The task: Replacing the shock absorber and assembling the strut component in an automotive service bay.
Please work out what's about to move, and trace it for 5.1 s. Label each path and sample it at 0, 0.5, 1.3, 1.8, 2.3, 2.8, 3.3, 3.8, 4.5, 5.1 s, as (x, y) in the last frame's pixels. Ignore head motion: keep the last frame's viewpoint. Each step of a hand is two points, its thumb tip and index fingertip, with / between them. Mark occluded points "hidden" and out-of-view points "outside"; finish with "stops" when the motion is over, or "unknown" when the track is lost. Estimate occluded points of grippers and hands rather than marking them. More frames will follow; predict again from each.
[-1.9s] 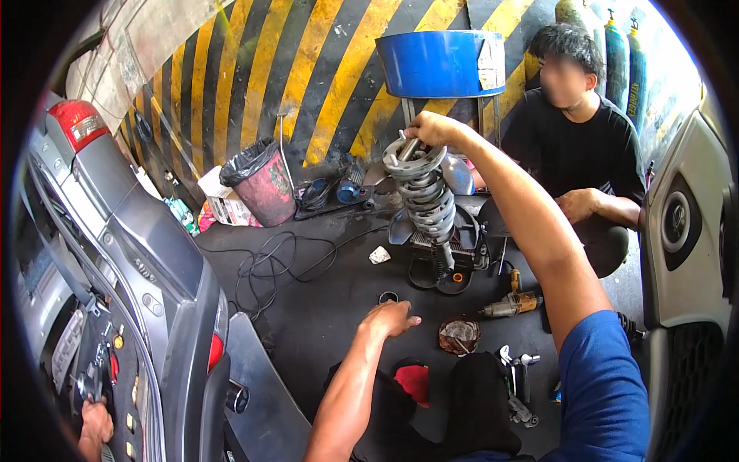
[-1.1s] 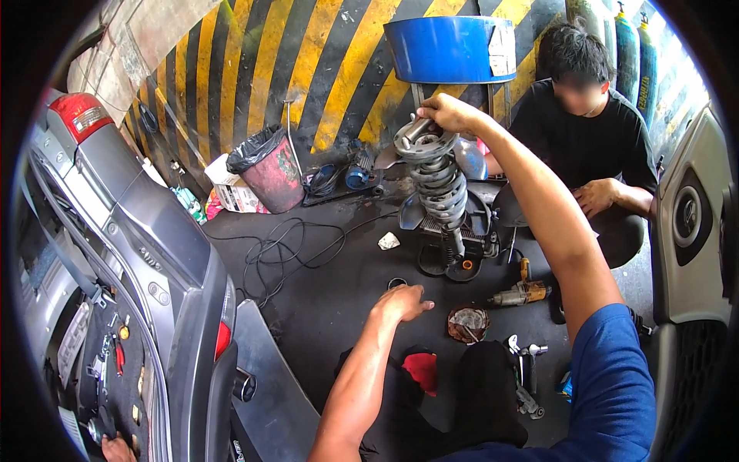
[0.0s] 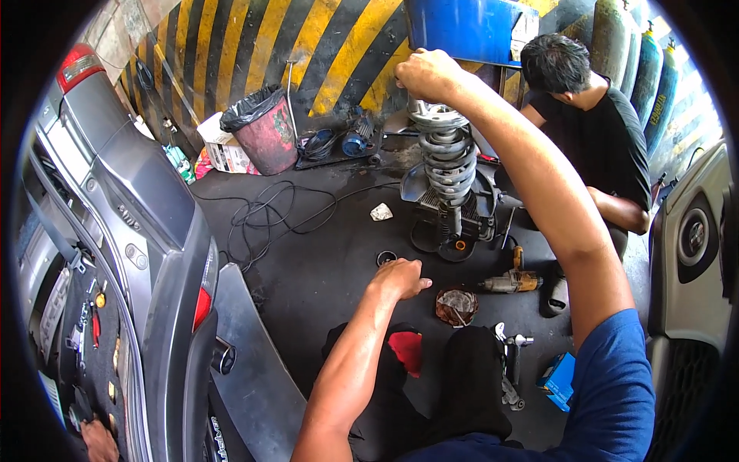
metal deep socket: hidden hidden hidden hidden (413, 208) (422, 255) (428, 288) (431, 310) stops
ball-peen hammer: (516, 356) (516, 356) (516, 356) (516, 356) (516, 356) (516, 356) (516, 356) (523, 355) (568, 186) (452, 81)
left hand: (431, 282)/(415, 273) (431, 280)/(416, 273) (400, 266)/(385, 262) (404, 267)/(388, 258) (385, 276)/(367, 264) (368, 303)/(351, 291) (358, 304)/(352, 294) (388, 311)/(371, 298) (464, 215)/(444, 203) (466, 211)/(455, 202)
right hand: (412, 83)/(412, 81) (391, 98)/(387, 90) (389, 103)/(397, 99) (396, 108)/(414, 110) (425, 210)/(417, 204) (417, 293)/(422, 290) (475, 295)/(478, 291) (514, 372)/(526, 368) (570, 224)/(568, 213) (473, 99)/(471, 83)

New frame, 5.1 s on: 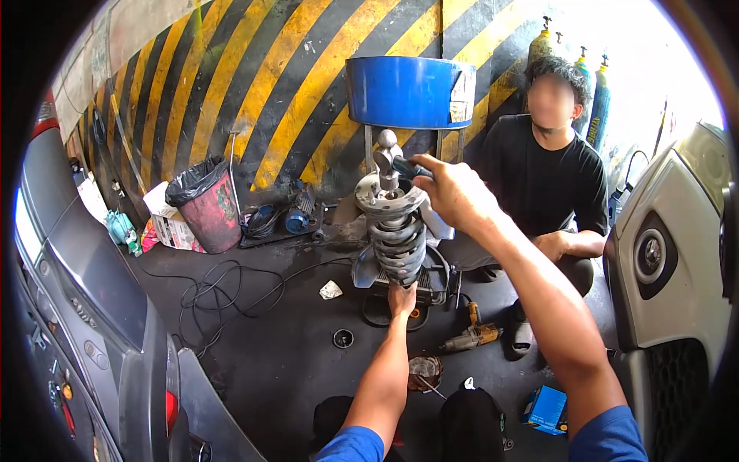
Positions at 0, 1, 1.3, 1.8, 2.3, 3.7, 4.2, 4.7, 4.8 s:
ball-peen hammer: (400, 165) (409, 153) (515, 215) (507, 387) (506, 409) (511, 409) (503, 417) stops
old grey shock absorber: (402, 286) (407, 297) (399, 296) (389, 293) (392, 319) (459, 365) stops
red cloth: (385, 427) (385, 427) (385, 427) (385, 427) (385, 427) (385, 427) (385, 427) (371, 419) (372, 421)
left hand: (416, 281)/(403, 273) (415, 304)/(404, 300) (411, 308)/(401, 299) (400, 306)/(393, 302) (408, 331)/(400, 321) (445, 348)/(441, 352) (353, 408)/(351, 407) (364, 426)/(351, 420) (374, 416)/(365, 418)
right hand: (421, 182)/(417, 163) (437, 184)/(429, 158) (528, 254)/(533, 220) (513, 398)/(514, 389) (514, 424)/(510, 410) (518, 419)/(514, 411) (447, 389)/(445, 384) (392, 423)/(381, 420) (396, 415)/(384, 417)

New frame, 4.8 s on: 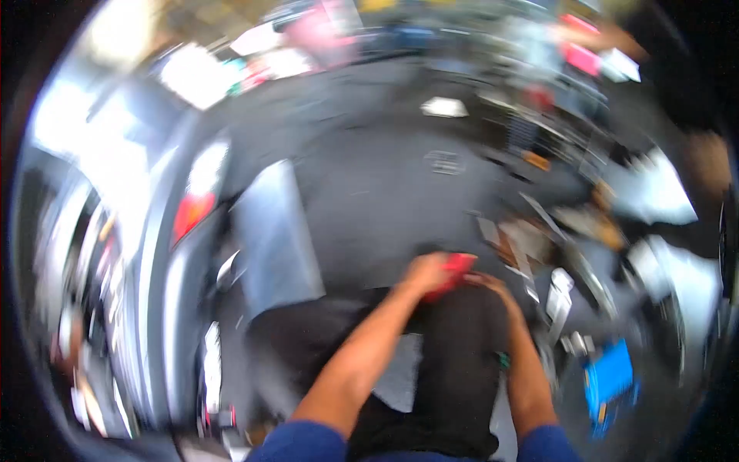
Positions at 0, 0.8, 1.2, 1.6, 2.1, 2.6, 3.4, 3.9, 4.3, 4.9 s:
red cloth: (451, 274) (517, 262) (528, 263) (455, 190) (157, 368) (180, 279) outside outside outside outside
left hand: (456, 269)/(447, 267) (364, 304)/(357, 294) outside outside outside unknown
right hand: (481, 279)/(469, 275) (512, 243)/(513, 247) (500, 246)/(487, 239) (426, 202)/(418, 205) (175, 380)/(192, 354) (188, 293)/(213, 282) outside outside outside outside

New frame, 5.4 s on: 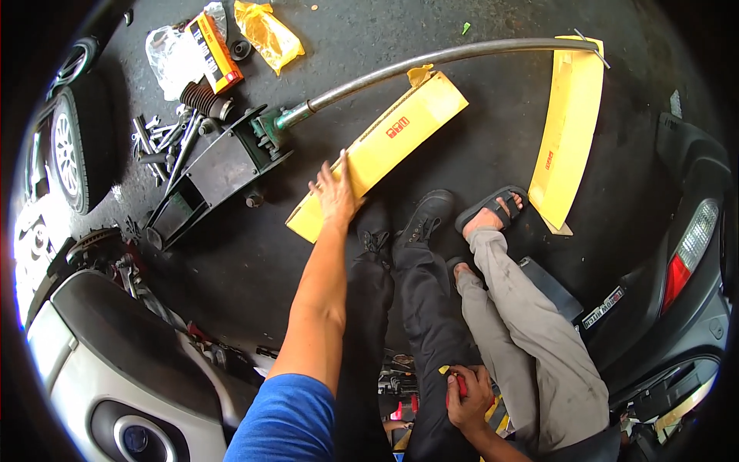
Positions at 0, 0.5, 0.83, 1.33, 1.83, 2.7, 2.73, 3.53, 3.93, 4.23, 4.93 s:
red cloth: (461, 385) (453, 396) outside outside outside (448, 456) (445, 453) (342, 355) (326, 313) (355, 328) (424, 361)
long yellow cardboard box: (376, 154) (449, 214) (620, 389) outside outside (471, 443) (467, 441) (452, 359) (449, 346) stops
red-handled screwdriver: hidden hidden hidden hidden hidden hidden hidden (378, 338) (397, 343) (409, 346) (436, 353)
left hand: (363, 199)/(342, 152) (403, 290)/(413, 199) outside unknown
right hand: (452, 379)/(456, 370) (451, 366)/(454, 354) outside/(560, 408) outside outside (462, 454)/(464, 445) (458, 451)/(460, 443) (360, 350)/(355, 345) (347, 302)/(344, 300) (349, 327)/(352, 324) (436, 364)/(440, 363)

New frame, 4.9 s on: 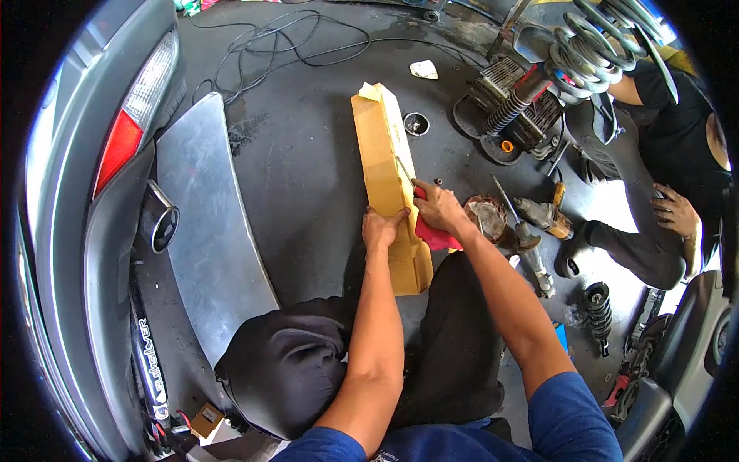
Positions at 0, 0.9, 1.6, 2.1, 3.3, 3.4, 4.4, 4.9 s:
red cloth: (435, 233) (435, 241) (418, 226) (439, 270) (491, 314) (523, 301) (420, 263) (470, 274)
red-handled screwdriver: (415, 187) (406, 192) (410, 186) (417, 222) (472, 255) (518, 245) (518, 299) (518, 299)
left hand: (406, 211)/(381, 205) (402, 211)/(379, 208) (396, 211)/(381, 208) (395, 210)/(382, 208) (378, 204)/(366, 195) (381, 206)/(367, 200) (371, 204)/(354, 221) (380, 182)/(361, 186)
right hand: (418, 200)/(415, 180) (419, 208)/(412, 188) (411, 189)/(415, 165) (423, 233)/(419, 219) (476, 274)/(477, 260) (513, 260)/(519, 248) (397, 253)/(417, 207) (419, 285)/(418, 235)

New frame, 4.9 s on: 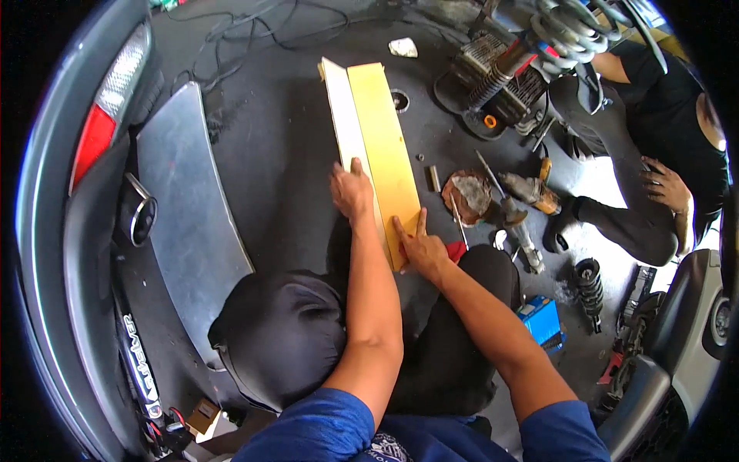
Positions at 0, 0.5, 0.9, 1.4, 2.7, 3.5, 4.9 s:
red cloth: (455, 251) (407, 184) (376, 107) (404, 101) (425, 221) (383, 166) (418, 214)
long yellow cardboard box: (374, 164) (368, 161) (369, 152) (368, 155) (402, 175) (366, 127) (345, 156)
new black shock absorber: hidden hidden hidden (378, 166) (393, 184) (368, 9) (418, 59)
left hand: (359, 159)/(340, 165) (341, 157)/(339, 173) (351, 166)/(345, 166) (344, 164)/(337, 162) (400, 157)/(395, 160) outside (434, 10)/(415, 5)
right hand: (403, 264)/(400, 212) (392, 149)/(397, 142) (357, 86)/(355, 67) (371, 87)/(382, 65) (424, 181)/(424, 174) (383, 124)/(385, 117) (414, 163)/(440, 124)

